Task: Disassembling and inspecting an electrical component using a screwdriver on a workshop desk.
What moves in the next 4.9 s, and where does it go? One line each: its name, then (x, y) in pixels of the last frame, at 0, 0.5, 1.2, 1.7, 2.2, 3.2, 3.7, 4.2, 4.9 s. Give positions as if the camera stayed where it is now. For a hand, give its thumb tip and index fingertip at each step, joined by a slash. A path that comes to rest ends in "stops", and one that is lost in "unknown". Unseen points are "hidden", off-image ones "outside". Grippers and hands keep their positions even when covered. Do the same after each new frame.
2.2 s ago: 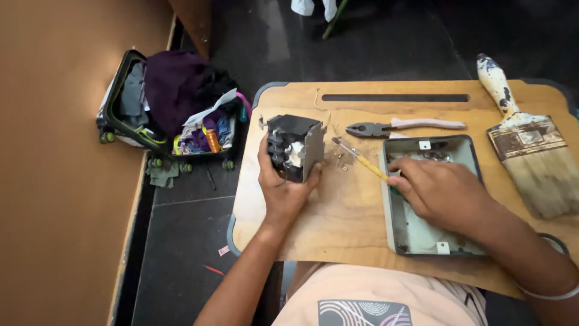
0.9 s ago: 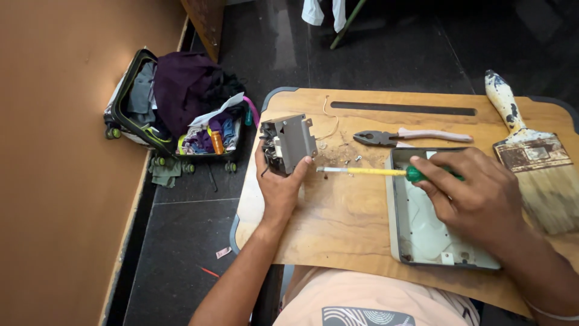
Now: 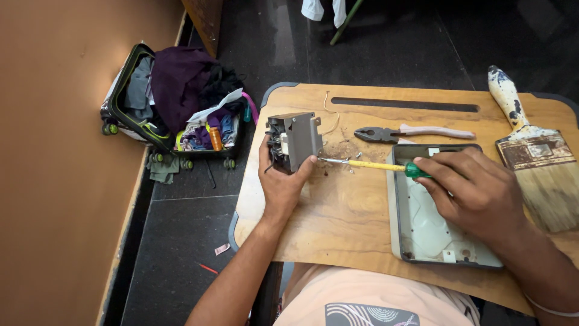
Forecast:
right hand: (421, 181)/(420, 163) (422, 189)/(423, 174) (416, 199)/(423, 178) (414, 201)/(424, 176) (420, 202)/(428, 175) (417, 191)/(418, 163) (415, 185)/(423, 178) (416, 193)/(425, 179) (420, 188)/(426, 180)

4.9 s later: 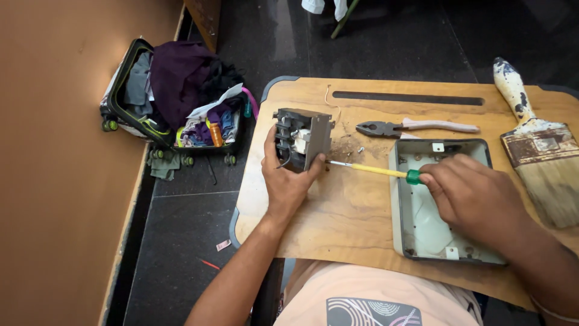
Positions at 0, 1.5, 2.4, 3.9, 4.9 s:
screwdriver with green handle and yellow shaft: (395, 173) (395, 182) (396, 177) (399, 188) (392, 188)
left hand: (322, 155)/(280, 122) (326, 158)/(282, 123) (320, 156)/(280, 124) (328, 164)/(284, 125) (316, 158)/(269, 127)
right hand: (421, 183)/(427, 175) (417, 203)/(425, 181) (418, 195)/(426, 176) (424, 188)/(421, 183) (415, 194)/(420, 199)

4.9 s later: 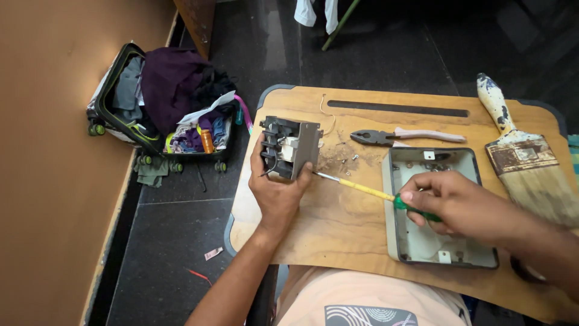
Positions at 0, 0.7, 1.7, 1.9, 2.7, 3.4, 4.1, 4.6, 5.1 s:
screwdriver with green handle and yellow shaft: (382, 195) (385, 193) (399, 143) (398, 145) (399, 154) (402, 155) (399, 148) (395, 151) (393, 153)
left hand: (309, 164)/(264, 133) (315, 172)/(272, 133) (313, 167)/(276, 133) (314, 168)/(278, 133) (311, 176)/(266, 138) (310, 176)/(265, 139) (310, 173)/(266, 136) (311, 172)/(263, 134) (312, 173)/(262, 133)
right hand: (404, 200)/(409, 205) (398, 205)/(401, 186) (421, 159)/(426, 136) (419, 162)/(425, 138) (414, 186)/(432, 152) (421, 185)/(436, 161) (417, 162)/(429, 147) (410, 178)/(423, 159) (405, 181)/(417, 160)

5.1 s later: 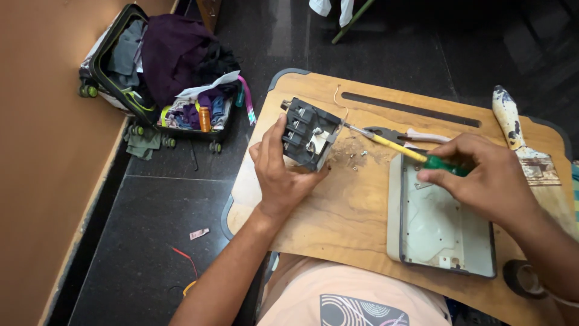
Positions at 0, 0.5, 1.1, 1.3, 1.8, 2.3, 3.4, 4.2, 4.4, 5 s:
black contactor with grey metal base plate: (311, 134) (312, 132) (310, 129) (309, 128) (311, 136) (316, 136) (267, 133) (313, 162) (326, 167) (318, 167)
screwdriver with green handle and yellow shaft: (410, 153) (406, 152) (406, 147) (409, 141) (411, 157) (418, 147) (351, 119) (350, 126) (348, 128) (342, 115)
left hand: (326, 163)/(283, 115) (326, 162)/(286, 114) (322, 161)/(283, 115) (321, 159)/(283, 114) (324, 164)/(284, 117) (327, 168)/(290, 118) (251, 142)/(275, 140) (294, 154)/(317, 160) (310, 165)/(308, 174) (312, 174)/(303, 151)
right hand: (419, 183)/(433, 162) (414, 182)/(435, 154) (414, 177)/(431, 152) (421, 163)/(439, 145) (433, 160)/(425, 177) (434, 158)/(446, 141) (367, 142)/(370, 129) (354, 160)/(334, 143) (349, 169)/(341, 155) (339, 165)/(333, 144)

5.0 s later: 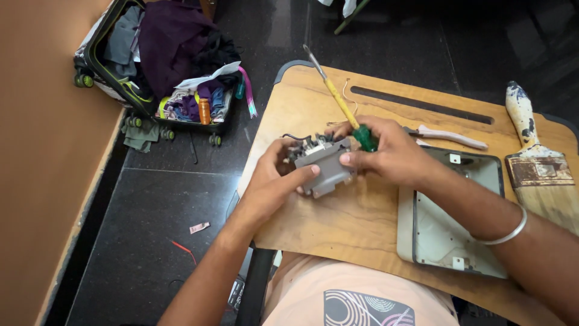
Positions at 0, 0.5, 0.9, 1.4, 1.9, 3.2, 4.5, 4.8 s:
black contactor with grey metal base plate: (322, 163) (311, 135) (316, 145) (316, 148) (307, 138) stops
screwdriver with green handle and yellow shaft: (346, 110) (333, 106) (328, 121) (330, 113) (318, 102) (349, 105) (477, 76) (482, 75)
left hand: (315, 170)/(305, 146) (314, 166)/(294, 120) (312, 179)/(298, 128) (315, 164)/(294, 128) (289, 133)/(284, 123) (363, 201)/(352, 200) (373, 124)/(378, 125) (377, 128)/(386, 128)
right hand: (342, 161)/(336, 140) (337, 149)/(335, 124) (341, 157)/(338, 135) (337, 149)/(334, 125) (323, 125)/(323, 111) (375, 145)/(377, 126) (407, 127)/(441, 109) (403, 128)/(434, 115)

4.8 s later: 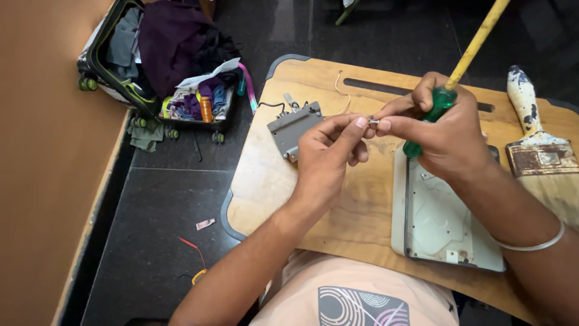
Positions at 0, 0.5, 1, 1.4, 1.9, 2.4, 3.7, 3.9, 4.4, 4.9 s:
black contactor with grey metal base plate: (295, 129) (295, 129) (295, 129) (295, 129) (290, 137) (286, 138) (298, 132) stops
screwdriver with green handle and yellow shaft: (464, 63) (465, 76) (411, 75) (297, 83) (301, 87) (290, 79) (373, 138) (354, 140) (345, 127) (352, 124)
small metal screw: (373, 121) (370, 128) (344, 144) (278, 144) (272, 137) (269, 137) hidden hidden (271, 138) (275, 135)
left hand: (360, 122)/(370, 122) (357, 130)/(367, 125) (335, 145)/(346, 149) (244, 158)/(249, 149) (285, 168)/(261, 121) (278, 167)/(258, 123) (269, 145)/(265, 137) (270, 147)/(264, 137) (272, 144)/(267, 133) (275, 145)/(271, 134)
right hand: (388, 121)/(418, 107) (381, 129)/(415, 114) (354, 141)/(387, 124) (286, 143)/(304, 128) (283, 134)/(300, 129) (275, 131)/(293, 119) (405, 150)/(394, 125) (388, 144)/(381, 125) (386, 124)/(378, 118) (397, 123)/(389, 117)

